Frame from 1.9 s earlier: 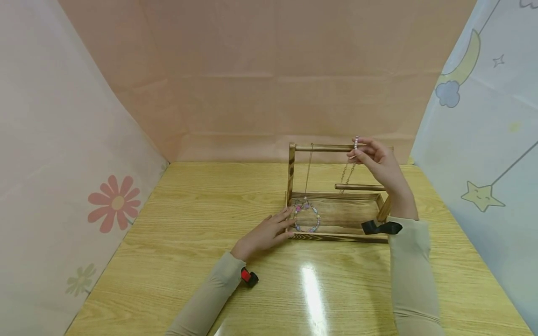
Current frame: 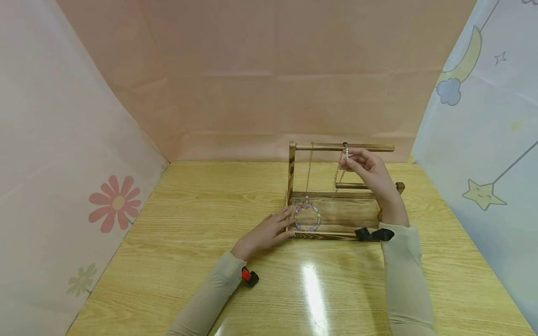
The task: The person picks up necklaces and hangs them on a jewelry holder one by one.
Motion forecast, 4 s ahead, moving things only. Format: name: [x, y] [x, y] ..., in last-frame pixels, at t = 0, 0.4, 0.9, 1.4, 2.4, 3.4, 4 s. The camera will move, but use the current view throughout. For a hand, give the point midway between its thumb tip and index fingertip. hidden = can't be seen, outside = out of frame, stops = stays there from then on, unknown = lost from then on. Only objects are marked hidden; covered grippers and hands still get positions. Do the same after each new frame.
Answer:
right hand: [353, 157] [352, 160] [355, 163] [357, 167] [346, 170] [333, 178] [327, 182]

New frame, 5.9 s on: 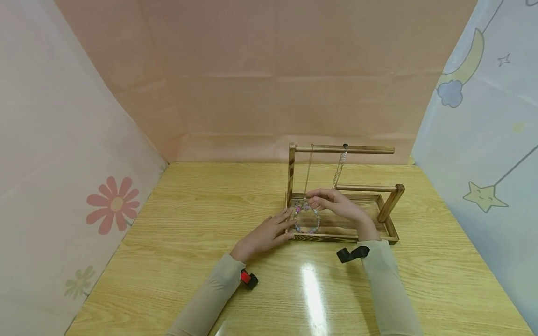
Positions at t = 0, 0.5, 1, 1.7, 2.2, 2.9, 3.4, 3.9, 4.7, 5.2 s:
right hand: [316, 199] [320, 199] [322, 202] [324, 207] [326, 210] [325, 215] [321, 221] [323, 220] [321, 214] [320, 211]

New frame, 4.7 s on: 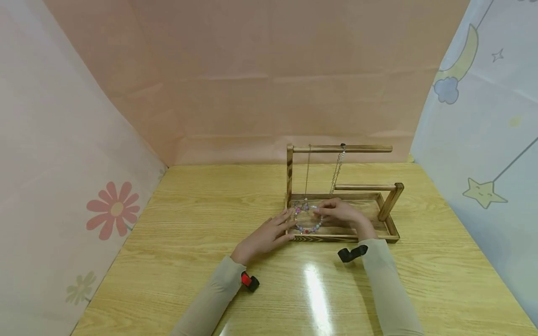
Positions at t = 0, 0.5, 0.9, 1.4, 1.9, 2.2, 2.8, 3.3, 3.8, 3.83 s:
colorful pastel bead necklace: [308, 217] [306, 216] [305, 214] [304, 212] [304, 210] [305, 209] [307, 208] [311, 203] [315, 197] [315, 197]
right hand: [321, 214] [320, 211] [318, 209] [314, 205] [314, 203] [314, 202] [316, 199] [320, 189] [323, 182] [324, 181]

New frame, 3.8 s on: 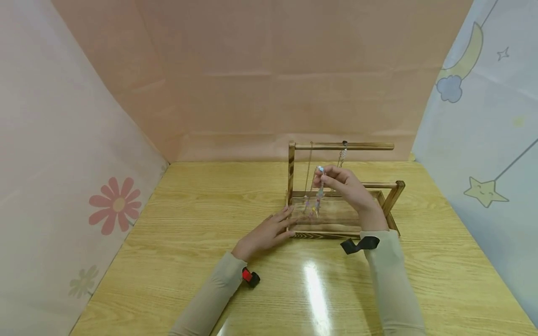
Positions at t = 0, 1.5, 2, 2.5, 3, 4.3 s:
colorful pastel bead necklace: [317, 194] [329, 171] [335, 166] [336, 163] [340, 161] [355, 161]
right hand: [325, 179] [340, 150] [345, 143] [346, 139] [351, 137] [369, 137]

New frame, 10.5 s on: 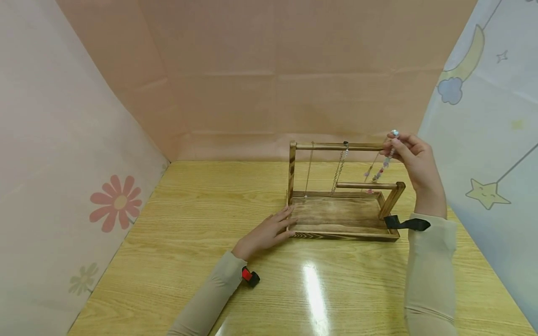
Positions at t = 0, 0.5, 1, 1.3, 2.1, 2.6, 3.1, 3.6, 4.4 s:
colorful pastel bead necklace: [379, 163] [377, 165] [374, 167] [370, 171] [367, 174] [367, 175] [366, 176] stops
right hand: [400, 139] [394, 142] [390, 145] [388, 148] [384, 155] [384, 159] [384, 164] [388, 166] [380, 176]

